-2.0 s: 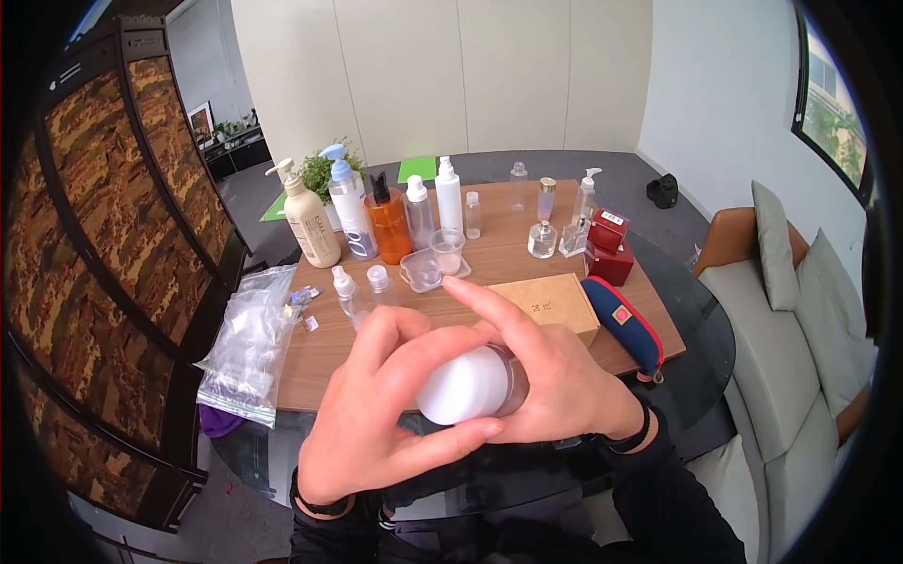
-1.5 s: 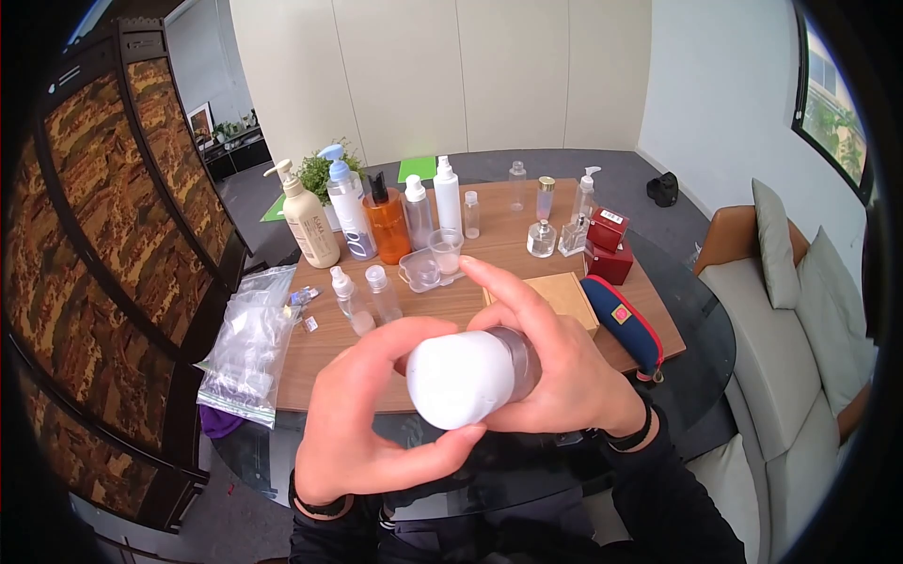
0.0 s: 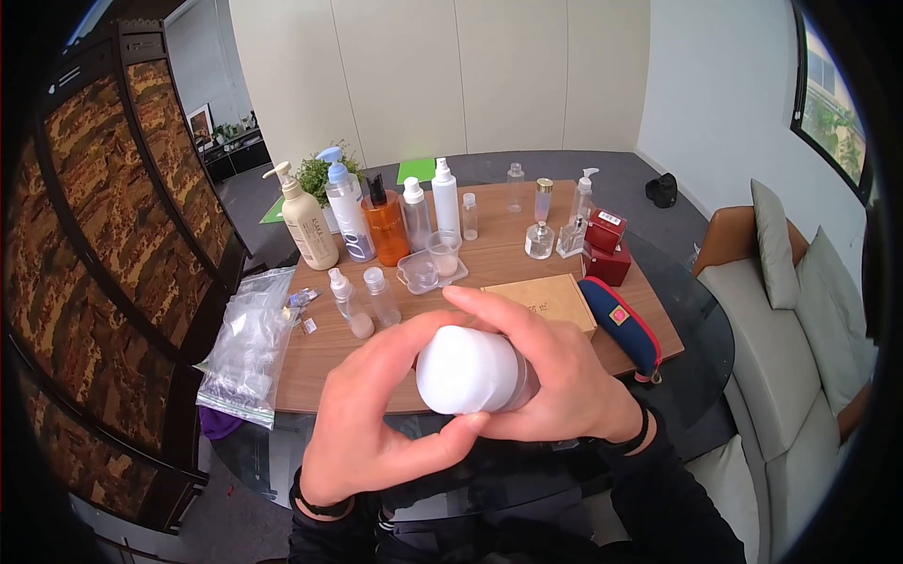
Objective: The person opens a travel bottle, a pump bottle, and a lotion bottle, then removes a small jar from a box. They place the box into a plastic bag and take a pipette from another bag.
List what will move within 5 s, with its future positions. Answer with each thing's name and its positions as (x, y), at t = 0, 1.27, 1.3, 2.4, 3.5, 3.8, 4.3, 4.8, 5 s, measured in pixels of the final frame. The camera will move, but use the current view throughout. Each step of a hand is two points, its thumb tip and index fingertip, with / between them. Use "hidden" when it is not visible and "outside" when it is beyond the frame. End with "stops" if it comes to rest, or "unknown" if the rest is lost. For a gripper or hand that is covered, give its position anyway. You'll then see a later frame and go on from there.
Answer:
left hand: (476, 417)/(452, 322) (466, 410)/(467, 333) (466, 410)/(465, 329) (470, 415)/(446, 311) (468, 415)/(440, 303) (467, 426)/(442, 315) (470, 425)/(440, 308) (476, 418)/(446, 302) (475, 417)/(447, 305)
right hand: (465, 412)/(454, 291) (451, 408)/(456, 265) (451, 408)/(454, 265) (450, 409)/(470, 252) (454, 416)/(470, 255) (457, 418)/(474, 255) (455, 419)/(473, 256) (453, 419)/(467, 260) (452, 419)/(465, 261)

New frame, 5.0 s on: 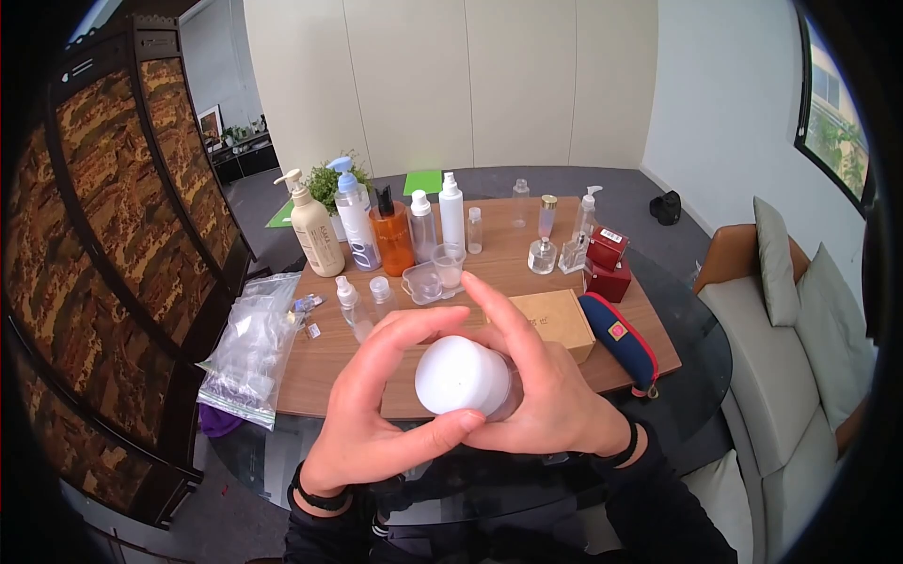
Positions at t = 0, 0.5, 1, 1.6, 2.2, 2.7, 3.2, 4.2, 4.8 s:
clear bottle with wide white cap: (468, 379) (465, 384) (463, 385) (487, 369) (469, 349) (473, 359) (473, 361) (464, 369) (481, 442)
left hand: (475, 420)/(452, 315) (468, 423)/(464, 335) (488, 416)/(445, 347) (476, 410)/(457, 317) (470, 374)/(448, 293) (466, 402)/(436, 295) (469, 404)/(442, 302) (464, 406)/(463, 339) (451, 489)/(465, 457)
right hand: (452, 423)/(470, 274) (450, 429)/(462, 281) (454, 437)/(446, 291) (474, 420)/(441, 293) (453, 402)/(454, 278) (467, 438)/(438, 306) (467, 436)/(438, 313) (451, 434)/(438, 320) (473, 492)/(439, 371)

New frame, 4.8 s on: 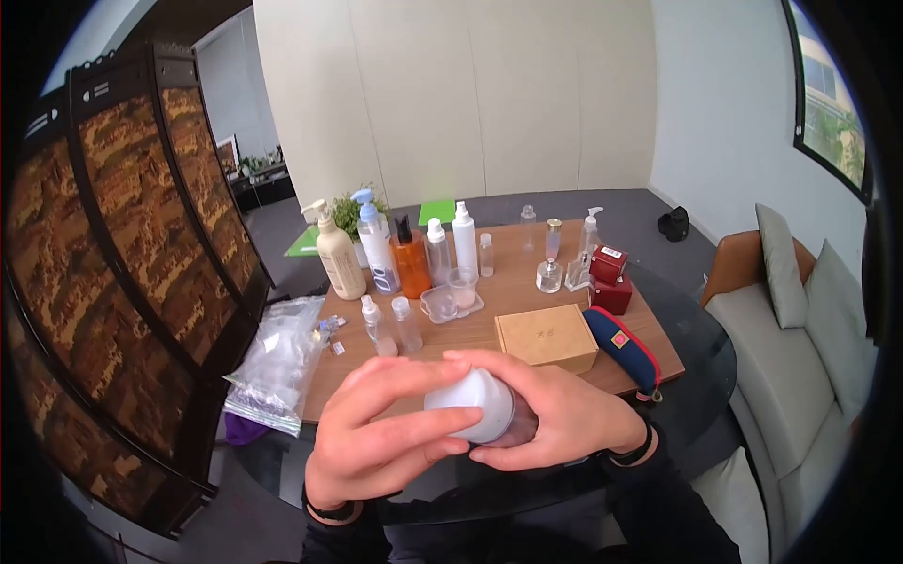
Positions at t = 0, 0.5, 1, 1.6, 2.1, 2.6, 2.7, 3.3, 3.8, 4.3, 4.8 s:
clear bottle with wide white cap: (485, 409) (486, 478) (497, 535) (497, 560) (505, 557) (495, 551) (491, 553) (513, 563) (494, 561) (511, 511) (535, 256)
left hand: (461, 450)/(471, 411) (472, 508)/(480, 459) (498, 550)/(493, 513) outside/(494, 544) outside/(513, 541) (496, 559)/(484, 532) (489, 562)/(479, 534) outside/(507, 546) outside/(485, 544) (456, 522)/(453, 474) (422, 508)/(405, 452)
right hand: (481, 459)/(452, 354) (505, 504)/(469, 447) outside/(471, 529) outside/(473, 553) outside/(478, 555) outside/(471, 555) outside/(469, 557) outside outside/(467, 563) (518, 534)/(492, 508) (532, 267)/(537, 237)

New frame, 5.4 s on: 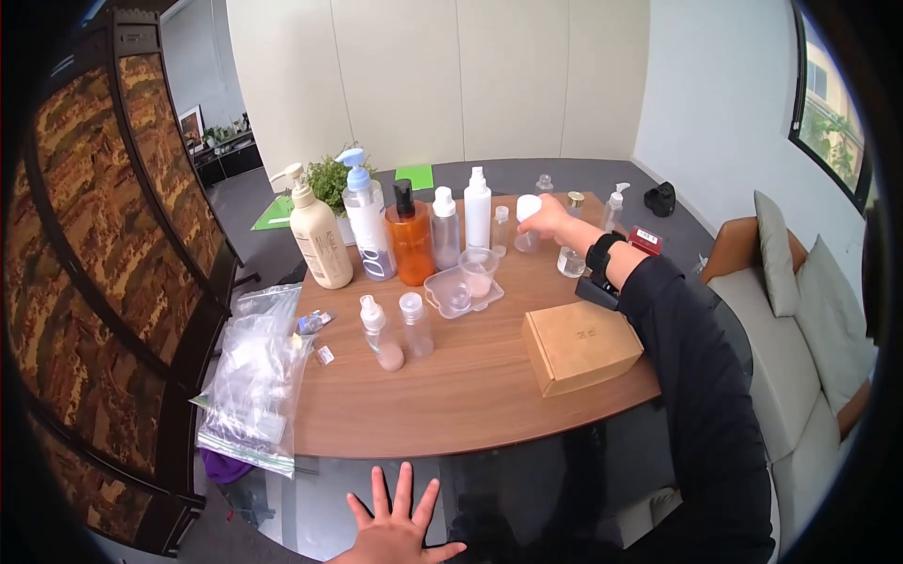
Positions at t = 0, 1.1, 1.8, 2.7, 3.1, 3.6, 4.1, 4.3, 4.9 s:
small clear spray bottle with teal label: (380, 333) (380, 333) (385, 350) (540, 421) (529, 398) (536, 398) (531, 375) (558, 343) (517, 382)
left hand: (459, 551)/(431, 483) (464, 548)/(431, 480) (462, 552)/(432, 479) (506, 364)/(512, 337) (508, 383)/(525, 335) (548, 420)/(549, 355) (576, 437)/(493, 298) (485, 406)/(436, 294) (504, 391)/(419, 285)
right hand: (518, 230)/(533, 206) (432, 326)/(429, 257) (380, 357)/(378, 327) (542, 408)/(480, 300) (507, 459)/(471, 398) (517, 466)/(483, 416) (498, 429)/(496, 347) (522, 399)/(515, 330) (489, 435)/(495, 359)

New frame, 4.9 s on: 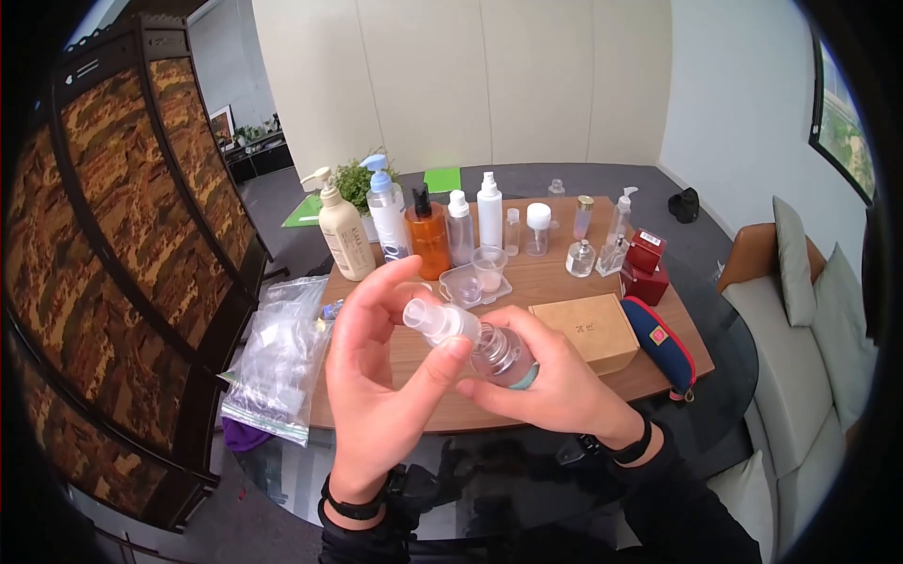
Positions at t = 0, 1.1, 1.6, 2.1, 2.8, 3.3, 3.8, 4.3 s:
left hand: (465, 346)/(406, 262) (479, 368)/(423, 274) (483, 374)/(439, 269) (481, 365)/(431, 263) (488, 384)/(433, 266) (482, 376)/(441, 270) (469, 375)/(446, 269) (466, 366)/(444, 270)
right hand: (463, 392)/(475, 332) (473, 408)/(472, 317) (475, 409)/(464, 331) (483, 407)/(465, 321) (485, 416)/(469, 333) stops

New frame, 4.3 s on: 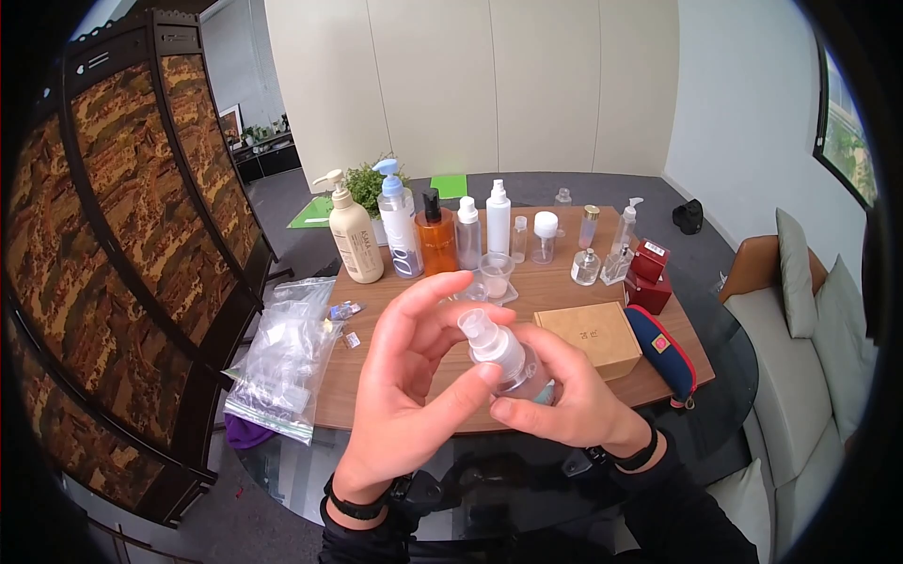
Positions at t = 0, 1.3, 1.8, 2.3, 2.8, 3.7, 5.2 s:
small clear spray bottle with teal label: (509, 361) (505, 373) (507, 370) (507, 369) (505, 369) (494, 380) (518, 390)
left hand: (481, 363)/(462, 272) (475, 374)/(467, 278) (488, 382)/(468, 278) (489, 376)/(470, 277) (486, 381)/(472, 279) (488, 381)/(476, 283) (504, 394)/(471, 295)
right hand: (492, 414)/(478, 335) (487, 423)/(475, 344) (490, 422)/(475, 341) (489, 420)/(475, 335) (488, 419)/(475, 326) (476, 427)/(468, 347) (502, 420)/(469, 347)

